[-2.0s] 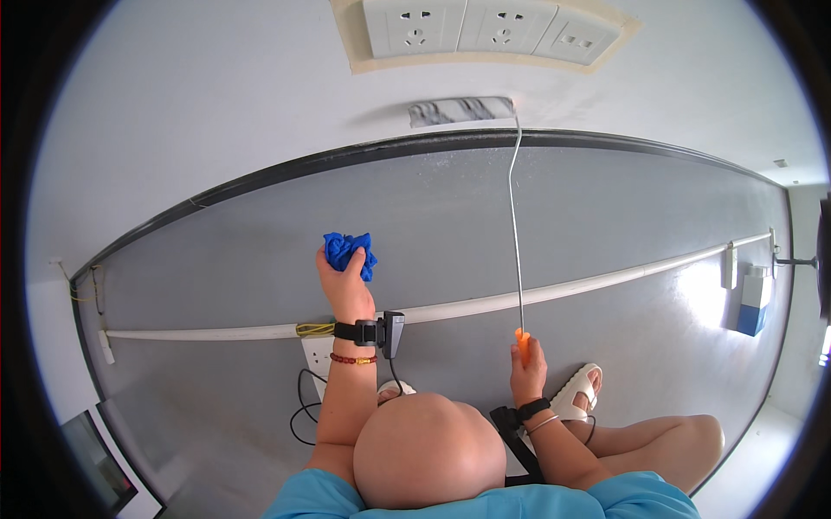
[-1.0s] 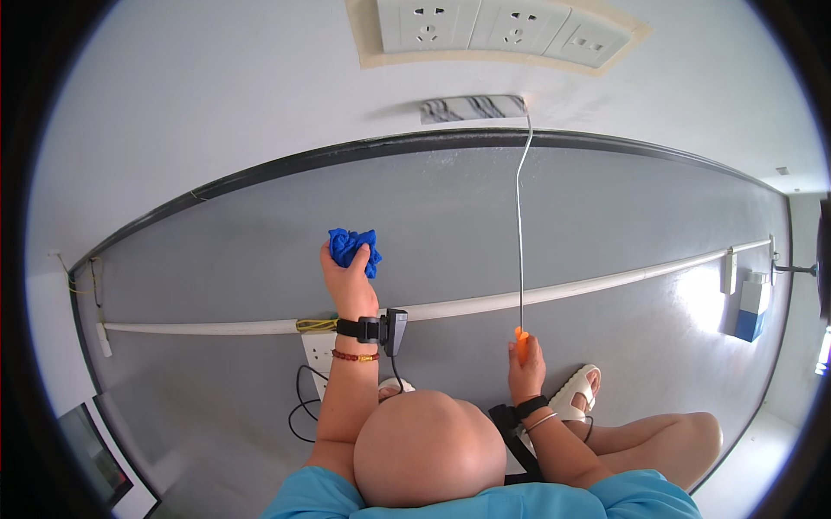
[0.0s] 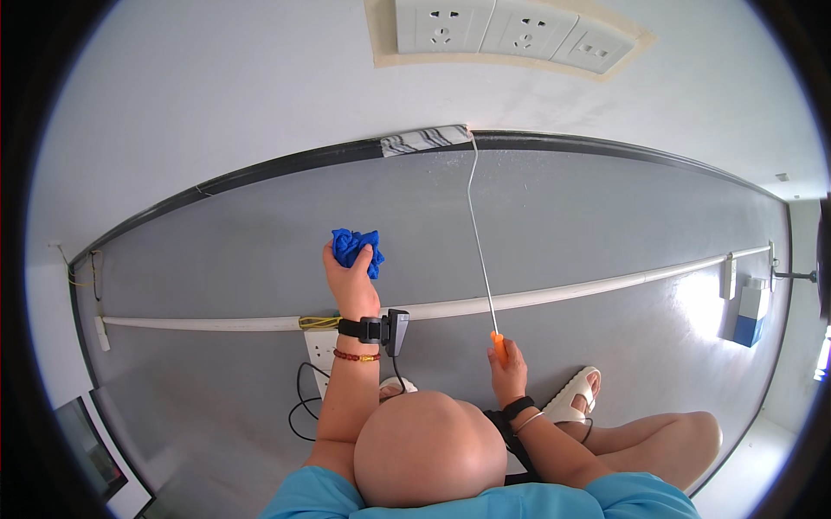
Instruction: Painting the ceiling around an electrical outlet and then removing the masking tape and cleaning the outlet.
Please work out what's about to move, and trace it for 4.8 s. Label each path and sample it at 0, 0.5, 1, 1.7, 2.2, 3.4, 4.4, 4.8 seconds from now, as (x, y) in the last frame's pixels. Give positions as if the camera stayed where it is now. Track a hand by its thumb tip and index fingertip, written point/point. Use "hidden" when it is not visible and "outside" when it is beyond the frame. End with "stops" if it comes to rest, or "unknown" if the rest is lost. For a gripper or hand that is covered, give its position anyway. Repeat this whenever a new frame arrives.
paint roller with orange handle: (476, 234) (496, 204) (490, 215) (470, 238) (450, 238) (468, 216) (445, 227) (440, 207)
blue cloth: (357, 250) (352, 252) (350, 252) (349, 255) (344, 256) stops
left hand: (365, 244)/(342, 234) (363, 247)/(339, 237) (361, 246)/(337, 238) (358, 248)/(333, 240) (354, 250)/(330, 242) (349, 251)/(327, 245) (345, 253)/(319, 245) (346, 250)/(319, 242)
right hand: (491, 350)/(502, 343) (485, 344)/(500, 334) (484, 344)/(497, 335) (484, 355)/(494, 347) (470, 356)/(478, 343) (471, 344)/(479, 332) (469, 342)/(476, 329) (466, 335)/(474, 320)

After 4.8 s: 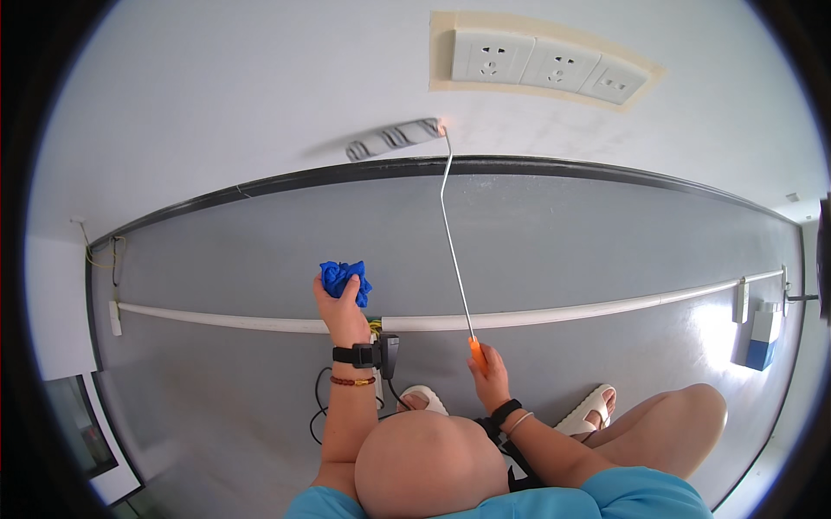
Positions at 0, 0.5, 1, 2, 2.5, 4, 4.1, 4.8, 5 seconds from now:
paint roller with orange handle: (449, 234) (447, 215) (451, 191) outside hidden (460, 166) (459, 169) (486, 152) (492, 113)
right hand: (469, 361)/(479, 346) (459, 349)/(468, 335) (454, 335)/(464, 321) (449, 218)/(463, 195) (478, 106)/(498, 88) (442, 316)/(449, 303) (443, 318)/(449, 304) (460, 311)/(467, 298) (456, 290)/(464, 276)

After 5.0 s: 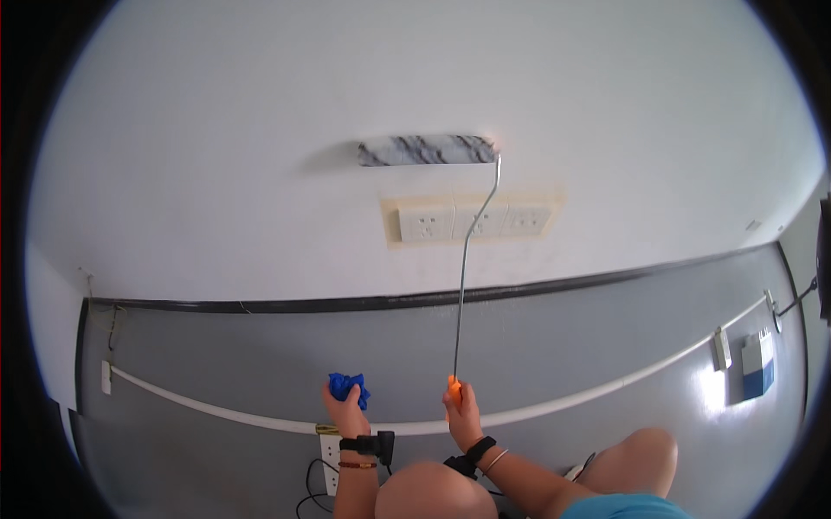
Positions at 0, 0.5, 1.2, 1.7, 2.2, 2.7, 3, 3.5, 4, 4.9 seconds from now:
paint roller with orange handle: (465, 259) (497, 166) (553, 52) (501, 197) (484, 280) (482, 298) (474, 273) (522, 142) (575, 44) (515, 279)
right hand: (444, 396)/(450, 386) (459, 350)/(470, 336) (487, 280)/(496, 265) (463, 344)/(472, 334) (463, 397)/(470, 390) (466, 410)/(474, 403) (459, 396)/(467, 386) (468, 323)/(476, 314) (534, 223)/(541, 221) (502, 393)/(508, 386)

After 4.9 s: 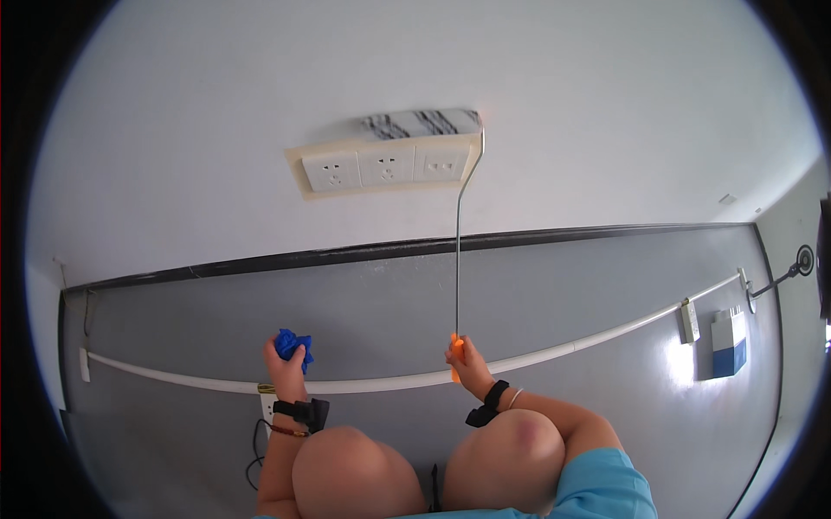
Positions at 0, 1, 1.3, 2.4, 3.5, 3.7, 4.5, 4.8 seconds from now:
paint roller with orange handle: (458, 234) (499, 128) (553, 54) (531, 247) (514, 290) (508, 302) (523, 324) (555, 340)
right hand: (446, 352)/(453, 344) (471, 276)/(476, 271) (506, 184)/(511, 189) (504, 354)/(508, 353) (499, 384)/(503, 383) (499, 392)/(504, 391) (533, 412)/(536, 413) (562, 418)/(567, 418)

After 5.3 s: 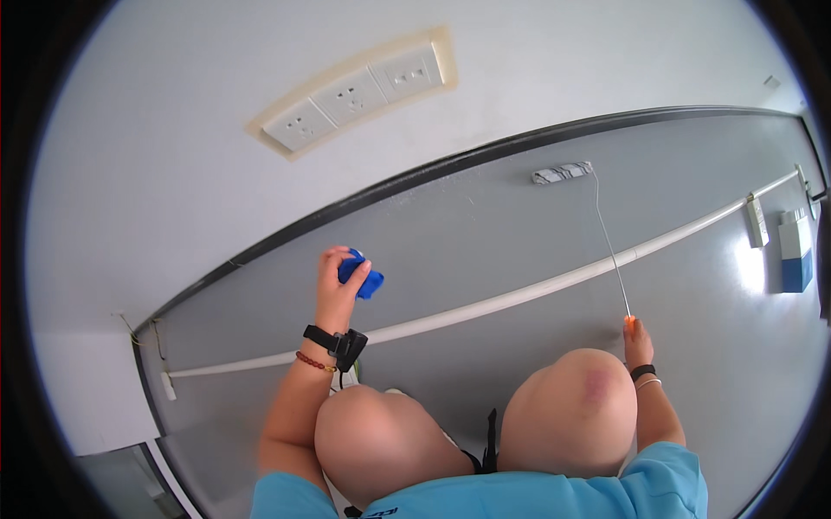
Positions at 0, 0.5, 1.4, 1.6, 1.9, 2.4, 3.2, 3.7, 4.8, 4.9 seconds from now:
blue cloth: (360, 274) (243, 128) (209, 123) (222, 122) (216, 130) (210, 139) (206, 135) (203, 136) (219, 130) (220, 128)
strip of masking tape: (399, 103) (399, 103) (399, 103) (399, 103) (399, 103) (399, 103) (427, 56) (442, 66) (450, 106) (433, 114)
left hand: (362, 264)/(351, 253) (211, 99)/(228, 112) (169, 123)/(182, 138) (178, 120)/(190, 136) (173, 126)/(185, 133) (168, 130)/(186, 118) (163, 129)/(176, 145) (161, 129)/(177, 119) (182, 98)/(203, 100) (183, 93)/(204, 102)
right hand: (624, 327)/(631, 325) (589, 185)/(590, 182) (463, 33)/(466, 25) (466, 34)/(469, 29) (468, 32)/(470, 27) (455, 36)/(456, 34) (452, 42)/(455, 42) (467, 75)/(474, 76) (460, 157)/(464, 155) (456, 169)/(461, 166)

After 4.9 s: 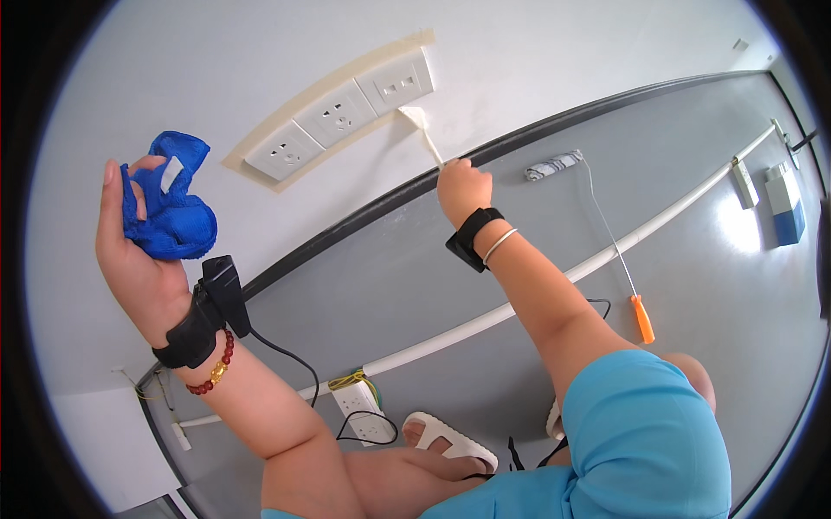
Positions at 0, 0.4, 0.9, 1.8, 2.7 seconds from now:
blue cloth: (169, 201) (227, 226) (324, 271) (306, 288) (341, 273)
strip of masking tape: (418, 121) (390, 157) (343, 232) (365, 263) (371, 258)
left hand: (109, 167)/(139, 170) (212, 161)/(223, 177) (332, 236)/(328, 235) (324, 267)/(318, 269) (361, 250)/(357, 243)
right hand: (451, 179)/(455, 174) (420, 236)/(422, 229) (410, 327)/(409, 321) (415, 281)/(416, 280) (375, 248)/(380, 236)

